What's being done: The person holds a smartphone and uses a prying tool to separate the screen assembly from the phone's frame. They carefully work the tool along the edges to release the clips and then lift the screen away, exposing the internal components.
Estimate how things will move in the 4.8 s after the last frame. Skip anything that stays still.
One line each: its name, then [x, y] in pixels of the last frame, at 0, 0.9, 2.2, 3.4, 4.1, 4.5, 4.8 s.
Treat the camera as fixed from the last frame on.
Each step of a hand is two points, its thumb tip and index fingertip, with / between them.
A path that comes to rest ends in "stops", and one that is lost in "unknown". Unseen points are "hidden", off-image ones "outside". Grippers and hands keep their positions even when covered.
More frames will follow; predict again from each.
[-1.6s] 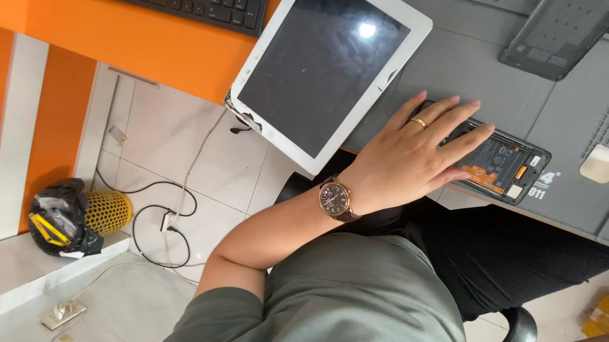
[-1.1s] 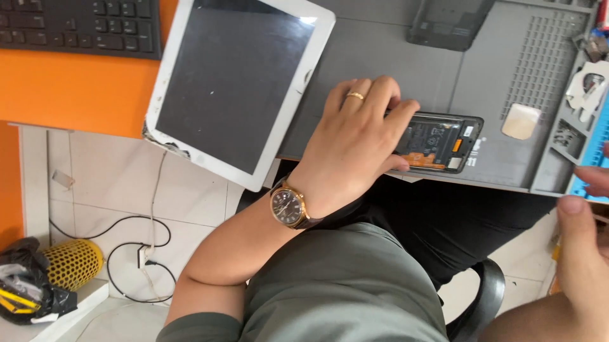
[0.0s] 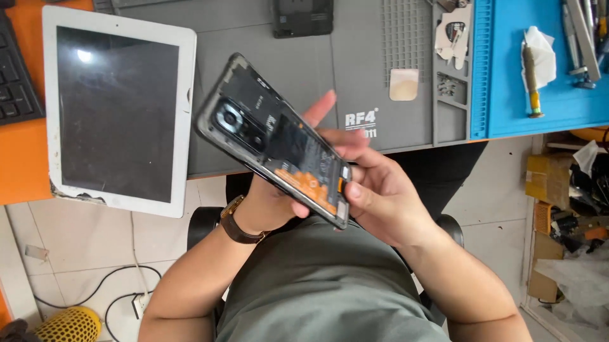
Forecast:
black smartphone without back cover: [276, 143] [269, 72] [302, 140] [234, 146] [247, 152] stops
left hand: [299, 209]/[326, 96] [301, 143]/[246, 70] [313, 137]/[234, 147] [306, 160]/[150, 99] [297, 161]/[169, 87] [298, 153]/[169, 84] [300, 158]/[178, 89]
right hand: [349, 191]/[332, 151] [407, 93]/[416, 67] [366, 156]/[360, 140] [459, 51]/[460, 33] outside outside outside

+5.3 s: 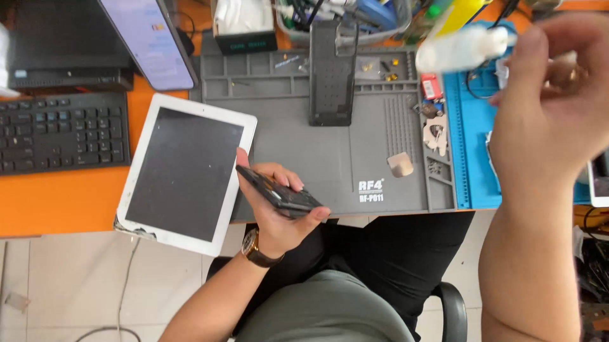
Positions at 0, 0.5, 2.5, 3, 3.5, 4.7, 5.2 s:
black smartphone without back cover: [282, 193] [269, 181] [269, 192] [268, 191] [268, 187] [263, 183] [266, 183]
small white plastic bottle: [462, 49] [353, 189] hidden hidden hidden hidden hidden
left hand: [323, 209]/[242, 153] [313, 196]/[234, 145] [311, 211]/[232, 155] [312, 211]/[236, 154] [314, 206]/[236, 151] [314, 198]/[232, 149] [315, 196]/[237, 149]
right hand: [531, 32]/[527, 37] [364, 194]/[365, 187] unknown

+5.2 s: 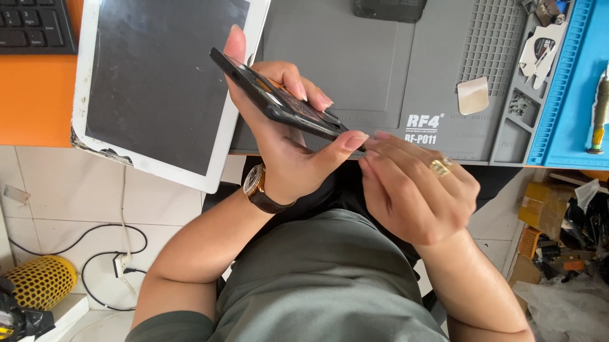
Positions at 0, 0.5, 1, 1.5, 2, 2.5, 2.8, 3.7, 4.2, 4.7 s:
black smartphone without back cover: [284, 103] [282, 96] [379, 124] [427, 72] [393, 72] [371, 72] [363, 72] [361, 71] [361, 71] [301, 63]
SIM ejector pin: [366, 151] [406, 113] stops
black SIM card tray: hidden hidden hidden hidden hidden hidden hidden hidden [427, 126] [482, 124]
left hand: [357, 133]/[240, 39] [356, 132]/[235, 36] [400, 151]/[331, 60] [437, 109]/[387, 16] [418, 105]/[337, 27] [411, 104]/[324, 29] [407, 103]/[319, 29] [405, 100]/[316, 27] [407, 101]/[317, 25] [380, 108]/[263, 23]
right hand: [373, 155]/[375, 160] [405, 126]/[394, 123] [406, 138]/[413, 172] [424, 135]/[421, 161] [413, 126]/[415, 155] [407, 125]/[415, 150] [406, 125]/[413, 152] [398, 130]/[399, 128] [439, 125]/[431, 125] [494, 131]/[492, 132]

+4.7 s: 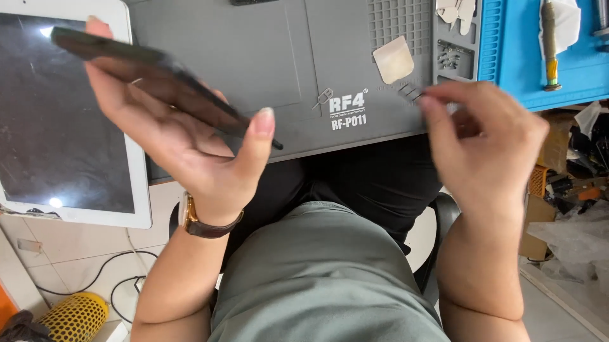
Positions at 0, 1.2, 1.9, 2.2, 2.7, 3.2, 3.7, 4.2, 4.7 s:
black smartphone without back cover: [167, 85] [165, 132] [146, 101] [160, 97] [182, 100] [216, 95] [188, 92] [193, 96] [224, 97]
black SIM card tray: [410, 92] [410, 50] [448, 61] stops
left hand: [279, 108]/[108, 52] [254, 151]/[99, 75] [220, 127]/[81, 56] [233, 124]/[98, 62] [266, 131]/[111, 67] [279, 143]/[145, 58] [260, 131]/[127, 47] [260, 131]/[131, 46] [286, 141]/[153, 57]
right hand: [428, 96]/[426, 97] [411, 59]/[427, 40] [271, 140]/[266, 148] [268, 141]/[265, 152] [278, 138]/[273, 152] [305, 132]/[301, 157] [278, 139]/[274, 155] [282, 136]/[278, 149] [299, 137]/[295, 155]

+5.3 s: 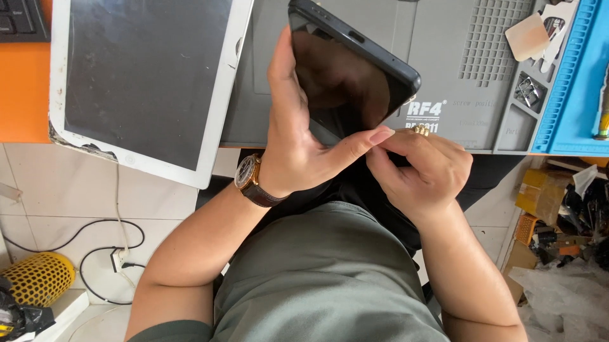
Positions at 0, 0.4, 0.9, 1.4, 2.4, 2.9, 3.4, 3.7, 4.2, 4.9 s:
black smartphone without back cover: [349, 78] [351, 91] [286, 69] [409, 101] [418, 114] [416, 115] [389, 115] [383, 116] [380, 137] [418, 153]
left hand: [380, 134]/[288, 31] [388, 136]/[311, 26] [329, 90]/[257, 5] [431, 130]/[420, 52] [433, 148]/[421, 65] [432, 144]/[417, 62] [419, 119]/[411, 82] [417, 115]/[407, 97] [407, 118]/[406, 117] [413, 151]/[428, 130]
right hand: [386, 130]/[386, 148] [390, 127]/[385, 140] [363, 153]/[368, 148] [388, 200]/[387, 207] [358, 222]/[393, 216] [365, 219]/[380, 228] [368, 232]/[383, 226] [380, 232]/[383, 222] [385, 246]/[403, 241] [424, 228]/[476, 221]

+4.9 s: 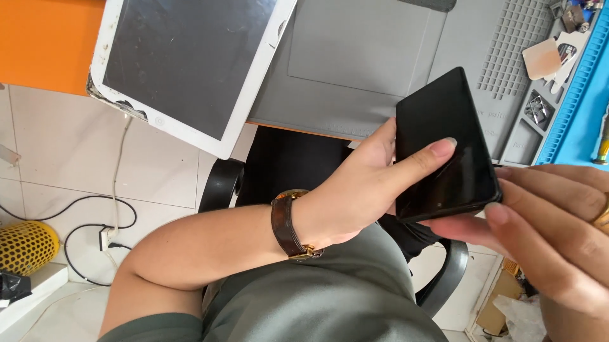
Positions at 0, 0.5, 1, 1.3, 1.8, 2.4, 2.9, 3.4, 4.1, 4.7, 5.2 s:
black smartphone without back cover: [444, 152] [471, 146] [480, 148] [492, 164] [491, 166] [517, 171] [458, 150] [429, 135] [427, 134] [432, 134] [435, 131]
left hand: [445, 145]/[454, 133] [453, 153]/[439, 141] [435, 163]/[504, 82] [487, 152]/[528, 145] [489, 155]/[518, 153] [467, 142]/[506, 139] [410, 139]/[417, 150] [396, 149]/[414, 131] [390, 138]/[415, 126] [392, 141]/[408, 124] [381, 135]/[400, 129]
right hand: [437, 226]/[493, 218] [481, 209]/[557, 192] [514, 192]/[571, 189] [534, 195]/[568, 193] [523, 199]/[544, 201] [494, 218]/[531, 225] [498, 174]/[512, 177] [509, 149]/[507, 154] [495, 144]/[499, 152] [458, 144]/[464, 150] [375, 148]/[383, 144]

